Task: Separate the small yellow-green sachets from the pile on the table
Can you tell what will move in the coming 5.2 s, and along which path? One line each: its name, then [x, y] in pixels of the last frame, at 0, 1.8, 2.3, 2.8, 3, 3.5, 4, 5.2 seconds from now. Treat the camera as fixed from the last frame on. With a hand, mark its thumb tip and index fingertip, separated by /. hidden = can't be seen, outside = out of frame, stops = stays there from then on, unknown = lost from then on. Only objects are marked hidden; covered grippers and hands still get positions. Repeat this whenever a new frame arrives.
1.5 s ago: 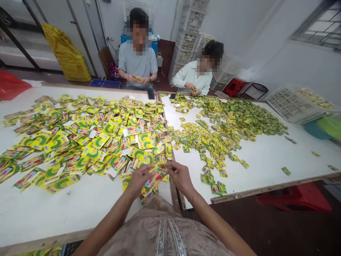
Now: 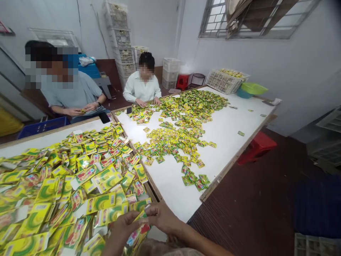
right hand: [139, 224]/[141, 224] [123, 158]/[122, 156] [121, 174]/[121, 164] [184, 165]/[189, 161] [171, 156]/[175, 153] [150, 125]/[149, 122] [141, 124]/[142, 120] [159, 153]/[157, 152]

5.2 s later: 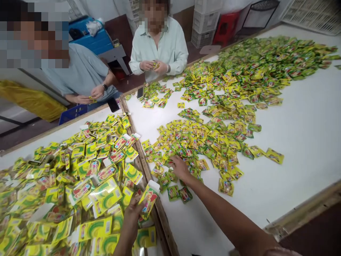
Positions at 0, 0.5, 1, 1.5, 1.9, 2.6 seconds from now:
yellow printed carton: [148, 200] [162, 203] [160, 219] [157, 222] [154, 225] outside
small green sachet: hidden [189, 184] [175, 211] hidden hidden hidden
small yellow-green sachet: hidden hidden hidden hidden [199, 184] outside
left hand: [147, 200]/[146, 196] [160, 203]/[159, 196] [158, 219]/[158, 209] [156, 220]/[156, 209] [151, 224]/[152, 213] outside/[130, 250]
right hand: [171, 164]/[169, 161] [186, 181]/[188, 185] [173, 205]/[173, 207] [188, 185]/[182, 178] [202, 183]/[198, 178] outside

